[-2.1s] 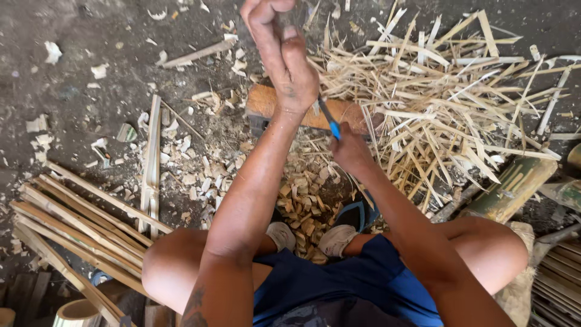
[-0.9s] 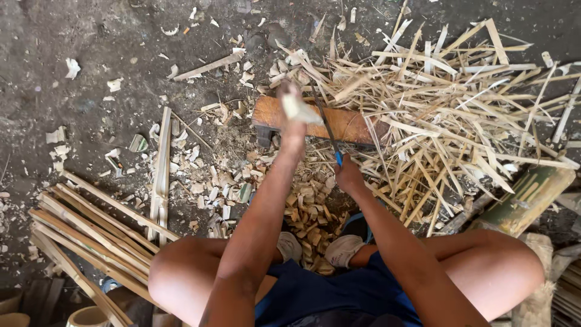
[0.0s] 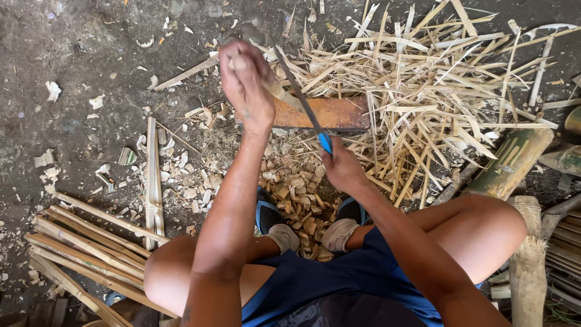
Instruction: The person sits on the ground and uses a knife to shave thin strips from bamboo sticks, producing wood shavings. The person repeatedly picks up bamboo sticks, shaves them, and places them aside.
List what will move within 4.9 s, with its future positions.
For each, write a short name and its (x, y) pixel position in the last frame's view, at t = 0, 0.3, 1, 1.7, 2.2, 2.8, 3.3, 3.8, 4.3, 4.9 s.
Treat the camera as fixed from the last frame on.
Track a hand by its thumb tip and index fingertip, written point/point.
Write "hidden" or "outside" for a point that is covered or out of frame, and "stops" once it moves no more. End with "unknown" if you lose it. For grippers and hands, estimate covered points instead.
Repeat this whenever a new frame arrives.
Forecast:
long knife with blue handle: (303, 102) (309, 108) (301, 110) (309, 118) (319, 132) (260, 83) (300, 114) (285, 97) (285, 98) (303, 107)
pale split bamboo stick: (271, 85) (254, 108) (261, 110) (255, 108) (257, 112) (260, 99) (257, 96) (256, 95) (250, 95) (251, 60)
left hand: (246, 64)/(259, 58) (210, 110)/(234, 115) (217, 106)/(238, 120) (206, 108)/(227, 116) (210, 102)/(233, 110) (226, 95)/(238, 89) (216, 90)/(231, 88) (233, 84)/(226, 72) (223, 82)/(215, 73) (228, 32)/(211, 11)
right hand: (323, 154)/(328, 149) (324, 143)/(329, 130) (315, 147)/(320, 140) (317, 147)/(324, 137) (332, 158)/(340, 149) (301, 140)/(304, 134) (313, 148)/(320, 139) (305, 147)/(310, 136) (306, 148)/(312, 139) (318, 153)/(324, 149)

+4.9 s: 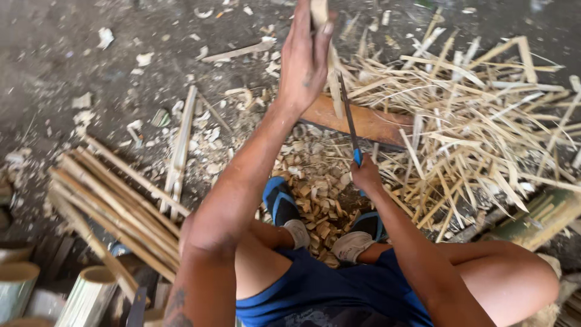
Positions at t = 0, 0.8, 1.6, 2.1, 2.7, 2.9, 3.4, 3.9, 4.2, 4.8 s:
long knife with blue handle: (349, 114) (239, 163) (200, 157) (244, 116) (359, 107) (371, 120) (342, 112) (344, 90) (348, 100) (339, 83)
pale split bamboo stick: (331, 59) (242, 263) hidden hidden hidden hidden hidden hidden hidden hidden
pale split bamboo stick: (179, 145) (179, 145) (186, 157) (123, 130) (289, 84) (328, 111) (351, 126) (360, 113) (362, 110) (358, 113)
left hand: (318, 26)/(309, 2) (244, 209)/(238, 208) (195, 174)/(186, 169) (160, 160)/(155, 158) (249, 17)/(258, 31) (303, 54)/(316, 55) (325, 102)/(337, 99) (333, 85)/(344, 81) (333, 87)/(343, 85) (326, 85)/(340, 83)
right hand: (352, 162)/(358, 160) (281, 191)/(285, 187) (244, 188)/(247, 186) (276, 179)/(280, 177) (357, 179)/(362, 170) (378, 183)/(385, 171) (361, 160)/(363, 150) (359, 158)/(360, 150) (358, 148)/(363, 145) (356, 153)/(359, 147)

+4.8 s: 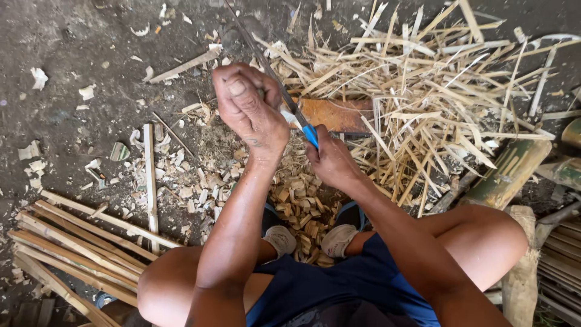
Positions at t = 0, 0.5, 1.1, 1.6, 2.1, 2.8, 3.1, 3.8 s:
long knife with blue handle: (276, 80) (284, 91) (281, 102) (288, 106) (288, 107) (313, 117) (318, 97) (288, 91)
pale split bamboo stick: (281, 112) (273, 111) (275, 108) (268, 108) (267, 95) (261, 119) (281, 103) (282, 119)
left hand: (239, 89)/(259, 83) (222, 88)/(244, 85) (224, 106)/(243, 104) (208, 113)/(232, 110) (202, 116)/(227, 115) (197, 112)/(207, 103) (260, 78)/(263, 72) (269, 95)/(273, 93)
right hand: (310, 147)/(313, 140) (306, 148)/(309, 148) (302, 157)/(309, 154) (301, 158)/(305, 154) (308, 158)/(313, 144) (326, 162)/(330, 158) (335, 155)/(341, 144) (320, 147)/(320, 139)

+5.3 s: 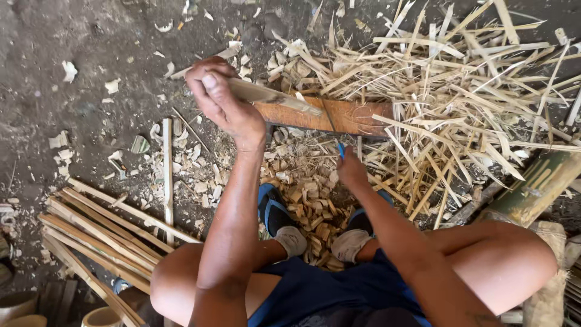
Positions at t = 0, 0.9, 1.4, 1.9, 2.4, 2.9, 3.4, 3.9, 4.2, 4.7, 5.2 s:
long knife with blue handle: (328, 116) (324, 111) (323, 117) (323, 119) (324, 124) (331, 123) (403, 107) (313, 104) (320, 104) (282, 110) (330, 108)
pale split bamboo stick: (263, 94) (295, 72) (293, 79) (298, 84) (299, 101) (301, 172) (273, 56) (288, 108) (286, 121) (269, 108) (274, 110)
left hand: (212, 82)/(226, 70) (287, 51)/(283, 28) (282, 42)/(276, 19) (274, 31)/(288, 19) (259, 92)/(271, 57) (319, 128)/(323, 134) (310, 85)/(312, 76) (274, 94)/(277, 92) (251, 109)/(262, 107) (230, 103)/(248, 104) (239, 104)/(251, 105)
right hand: (337, 156)/(347, 146) (334, 141)/(339, 134) (330, 137)/(337, 131) (333, 147)/(341, 137) (339, 161)/(345, 154) (343, 165)/(351, 156) (385, 149)/(392, 150) (335, 168)/(337, 153) (332, 147)/(338, 139) (311, 149)/(316, 139) (334, 140)/(342, 126)

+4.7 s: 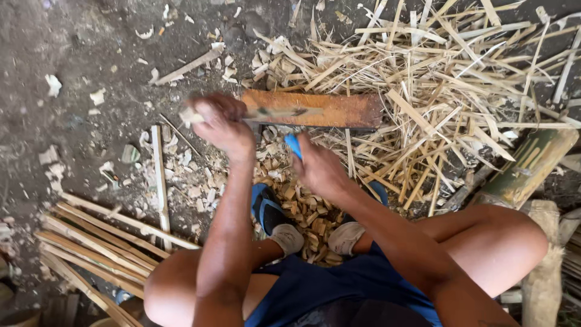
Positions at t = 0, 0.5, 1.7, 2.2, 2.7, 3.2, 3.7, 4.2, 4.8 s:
long knife with blue handle: (268, 114) (318, 108) (296, 93) (258, 88) (324, 104) (286, 112) (296, 97) (307, 104) (293, 119)
pale split bamboo stick: (250, 114) (260, 117) (273, 115) (265, 120) (261, 119) (265, 116) (267, 106) (260, 105) (245, 123)
left hand: (208, 112)/(228, 111) (217, 113)/(231, 112) (242, 121)/(254, 113) (222, 130)/(236, 119) (220, 130)/(235, 122) (234, 116)/(232, 103) (240, 109)/(231, 87) (237, 102)/(233, 87) (215, 59)/(197, 50)
right hand: (300, 151)/(304, 140) (325, 139)/(332, 124) (319, 158)/(323, 145) (315, 153)/(321, 139) (336, 154)/(346, 140) (312, 155)/(313, 146) (320, 157)/(325, 147) (332, 159)/(339, 146) (323, 169)/(328, 167)

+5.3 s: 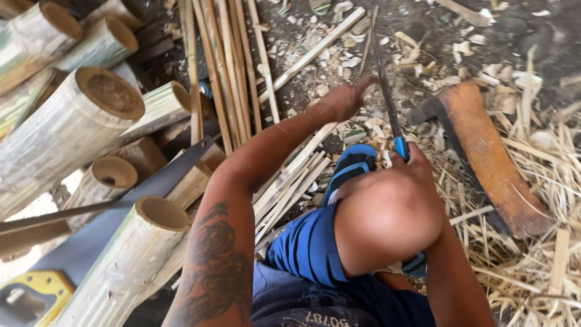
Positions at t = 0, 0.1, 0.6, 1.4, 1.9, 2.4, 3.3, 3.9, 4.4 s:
long knife with blue handle: (387, 95) (366, 95) (345, 89) (386, 75) (492, 95) outside outside outside (575, 150)
pale split bamboo stick: (300, 159) (288, 175) (288, 175) hidden hidden hidden hidden hidden hidden
pale split bamboo stick: (313, 55) (313, 55) (313, 55) (326, 5) outside outside outside outside outside
left hand: (366, 104)/(373, 80) (344, 121)/(349, 101) (315, 106)/(314, 94) (293, 72)/(293, 63) outside outside outside outside outside
right hand: (392, 154)/(399, 155) (378, 152)/(384, 153) (358, 143)/(362, 144) (380, 137)/(382, 138) (446, 172)/(451, 168) (508, 239)/(523, 235) (560, 236)/outside (531, 210)/(539, 208) (510, 211)/(519, 209)

